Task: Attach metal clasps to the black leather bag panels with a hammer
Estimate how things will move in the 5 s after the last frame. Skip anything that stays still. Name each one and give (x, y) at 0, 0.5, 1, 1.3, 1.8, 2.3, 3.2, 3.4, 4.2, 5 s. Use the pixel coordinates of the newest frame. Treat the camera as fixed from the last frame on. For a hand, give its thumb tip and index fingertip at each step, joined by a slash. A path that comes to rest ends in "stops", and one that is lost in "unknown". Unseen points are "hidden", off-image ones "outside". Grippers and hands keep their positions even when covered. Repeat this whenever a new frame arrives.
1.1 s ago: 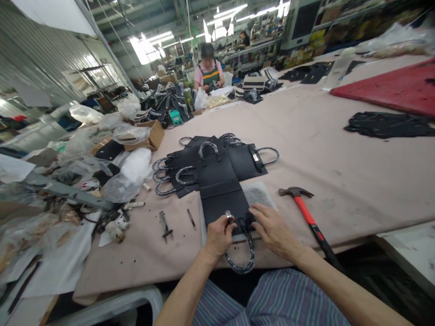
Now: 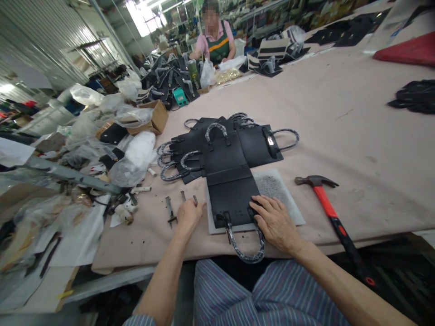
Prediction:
claw hammer with red and black handle: (332, 217) (332, 217) (332, 217) (332, 217) (332, 217) (332, 217) (313, 216) (308, 215) (326, 219) (325, 209)
thin metal hole punch: (196, 202) (204, 201) (228, 205) (226, 206) (228, 206) (233, 209) (236, 211) stops
left hand: (201, 203)/(196, 209) (208, 199)/(205, 199) (231, 205)/(232, 206) (228, 205)/(230, 206) (230, 205)/(231, 207) (236, 209)/(239, 210) (237, 210)/(241, 213) (237, 211)/(240, 213) (238, 212)/(241, 214) (238, 212)/(242, 209)

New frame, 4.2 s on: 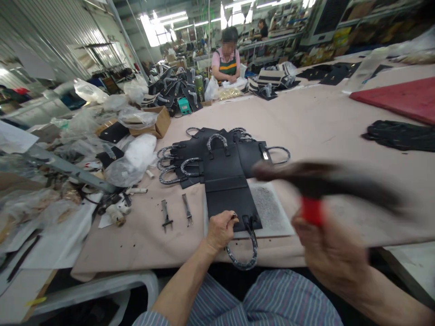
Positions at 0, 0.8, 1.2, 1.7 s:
thin metal hole punch: (234, 216) (235, 216) (215, 199) (197, 205)
left hand: (234, 218)/(237, 221) (234, 218)/(238, 216) (217, 196)/(219, 202) (198, 205)/(199, 200)
right hand: (297, 222)/(299, 232) (291, 210)/(291, 203) (250, 220)/(244, 209) (263, 216)/(255, 204)

